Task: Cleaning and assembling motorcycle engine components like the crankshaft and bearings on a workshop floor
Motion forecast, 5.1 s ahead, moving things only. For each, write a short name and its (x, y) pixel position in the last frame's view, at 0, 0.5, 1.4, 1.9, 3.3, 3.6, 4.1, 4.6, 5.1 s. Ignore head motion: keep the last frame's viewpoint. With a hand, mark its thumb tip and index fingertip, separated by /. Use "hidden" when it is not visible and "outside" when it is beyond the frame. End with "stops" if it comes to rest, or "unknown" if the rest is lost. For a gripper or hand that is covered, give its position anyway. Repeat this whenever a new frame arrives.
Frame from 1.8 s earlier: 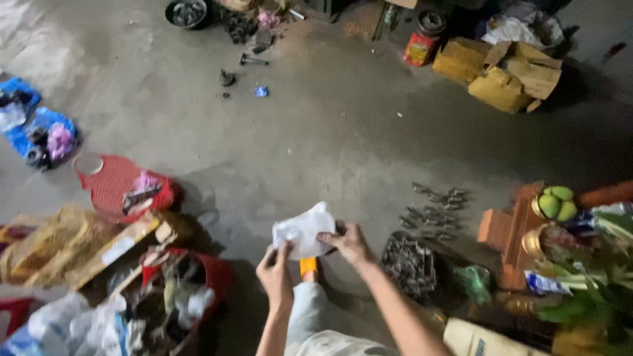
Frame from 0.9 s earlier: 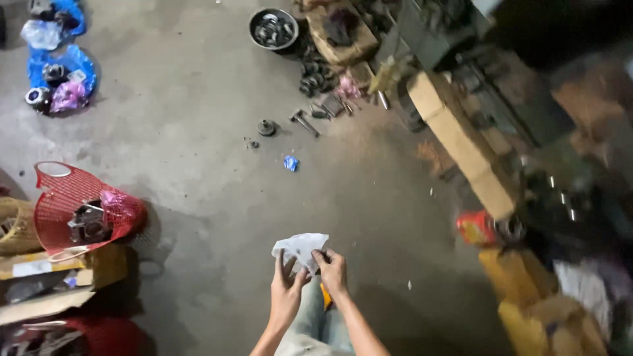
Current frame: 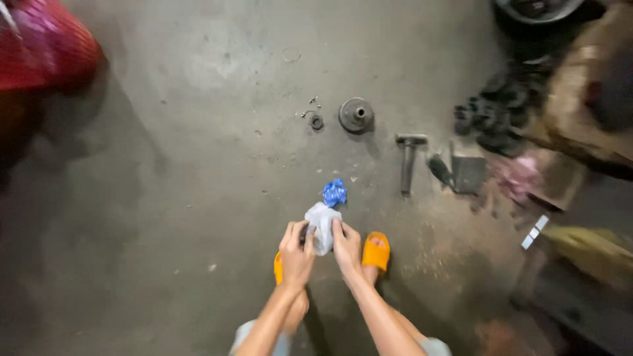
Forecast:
small white plastic bag: (321, 226) (294, 129) (296, 135) (287, 137) (293, 145) (297, 146) (296, 148) (297, 144) (292, 140)
thick dark metal ring: (316, 123) (314, 124) (298, 138) hidden (293, 145) (293, 145) (292, 147) (293, 144) (292, 140)
thin metal snap ring: (310, 115) (310, 115) (310, 115) (314, 122) hidden (306, 120) (302, 139) hidden hidden
left hand: (313, 228)/(311, 224) (290, 123)/(280, 130) (284, 130)/(285, 139) (280, 130)/(275, 132) (281, 143)/(280, 135) (285, 137)/(284, 141) (285, 138)/(281, 145) (284, 134)/(284, 142) (278, 135)/(279, 141)
right hand: (333, 220)/(331, 226) (316, 134)/(321, 118) (317, 132)/(321, 114) (316, 128)/(323, 122) (305, 124)/(306, 122) (302, 122)/(304, 118) (309, 138)/(308, 135) (317, 117)/(317, 113) (317, 109)/(316, 105)

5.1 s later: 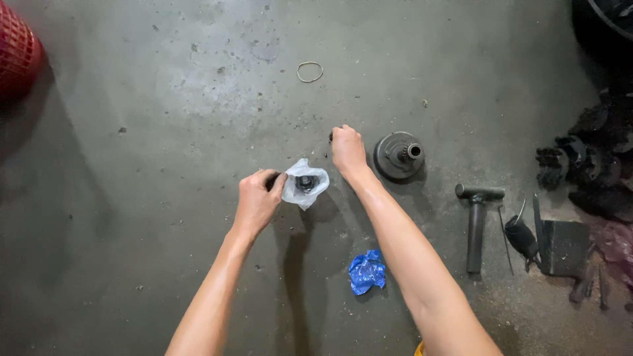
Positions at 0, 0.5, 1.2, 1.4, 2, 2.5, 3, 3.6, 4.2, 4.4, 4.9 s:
small white plastic bag: (305, 184) (306, 185) (303, 184) (302, 184) (305, 186) (335, 155) (370, 193) (376, 186) (400, 169) (340, 178) (257, 205)
bunch of small metal pins: (332, 135) (317, 164) hidden hidden hidden hidden hidden hidden hidden hidden hidden
left hand: (283, 176)/(284, 185) (289, 169)/(287, 179) (281, 176)/(280, 184) (279, 176)/(280, 183) (289, 178)/(289, 181) (360, 208)/(346, 134) (384, 241)/(384, 190) (375, 213)/(367, 177) (375, 176)/(383, 166) (319, 175)/(321, 177) (254, 217)/(248, 208)
right hand: (337, 143)/(336, 138) (313, 171)/(311, 164) (329, 153)/(333, 147) (323, 158)/(329, 154) (321, 175)/(319, 168) (365, 134)/(349, 129) (404, 210)/(391, 194) (382, 191)/(374, 160) (405, 177)/(398, 169) (348, 163)/(353, 165) (309, 80)/(311, 79)

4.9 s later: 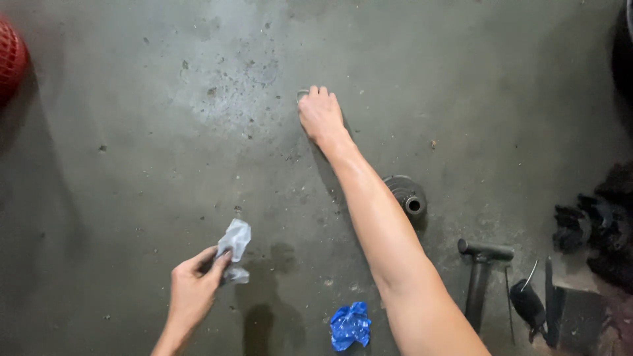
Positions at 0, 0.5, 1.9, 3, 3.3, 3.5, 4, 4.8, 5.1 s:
small white plastic bag: (234, 245) (381, 260) (407, 192) (424, 198) (422, 192) (429, 186) (414, 196) (414, 203) (404, 190)
rubber band: (303, 94) hidden (420, 205) (404, 230) (403, 220) (406, 220) (413, 222) (405, 244) (407, 236)
left hand: (228, 260)/(225, 247) (358, 231)/(361, 240) (380, 194)/(377, 186) (410, 182)/(411, 183) (400, 183)/(402, 185) (396, 178)/(401, 169) (389, 195)/(387, 190) (383, 214)/(386, 200) (373, 189)/(372, 184)
right hand: (308, 109)/(310, 106) (365, 234)/(366, 227) (439, 195)/(439, 197) (415, 219)/(410, 221) (411, 205)/(405, 204) (410, 189)/(408, 190) (407, 243)/(410, 228) (403, 278)/(401, 270) (412, 211)/(413, 208)

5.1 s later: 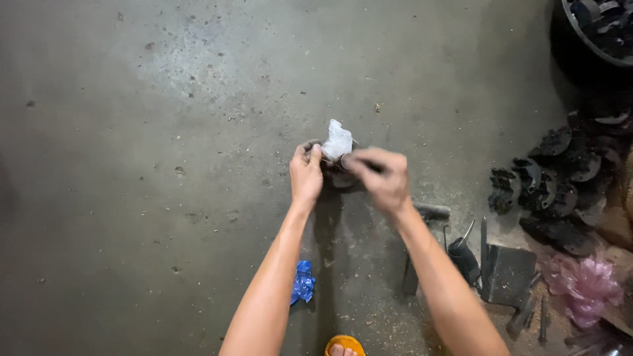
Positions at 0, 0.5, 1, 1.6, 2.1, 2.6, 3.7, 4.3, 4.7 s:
rubber band: (342, 189) (350, 181) (365, 170) (358, 187) (347, 181) (333, 165) (344, 186) hidden hidden
left hand: (316, 148)/(318, 144) (322, 165)/(317, 150) (342, 182)/(351, 145) (334, 171)/(341, 150) (330, 177)/(329, 176) (321, 158)/(324, 147) (345, 178)/(340, 179) (330, 159)/(329, 157) (327, 160)/(325, 163)
right hand: (344, 162)/(345, 158) (352, 206)/(354, 198) (395, 155)/(395, 158) (350, 223)/(349, 205) (332, 226)/(329, 196) (322, 118)/(326, 114) (339, 214)/(351, 198) (352, 150)/(357, 145) (343, 129)/(347, 125)

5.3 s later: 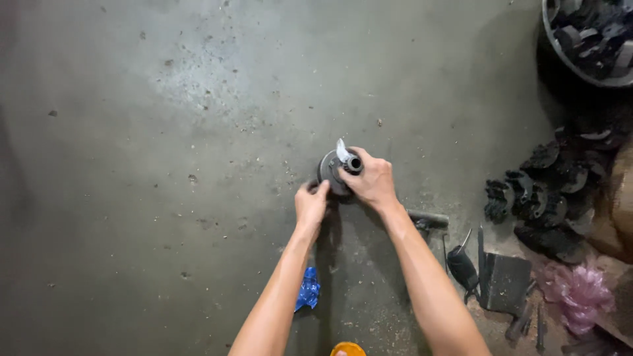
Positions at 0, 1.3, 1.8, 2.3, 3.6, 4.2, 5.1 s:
small white plastic bag: (343, 151) hidden hidden hidden outside outside outside
metal clutch drum with shaft: (339, 171) hidden hidden hidden outside outside outside

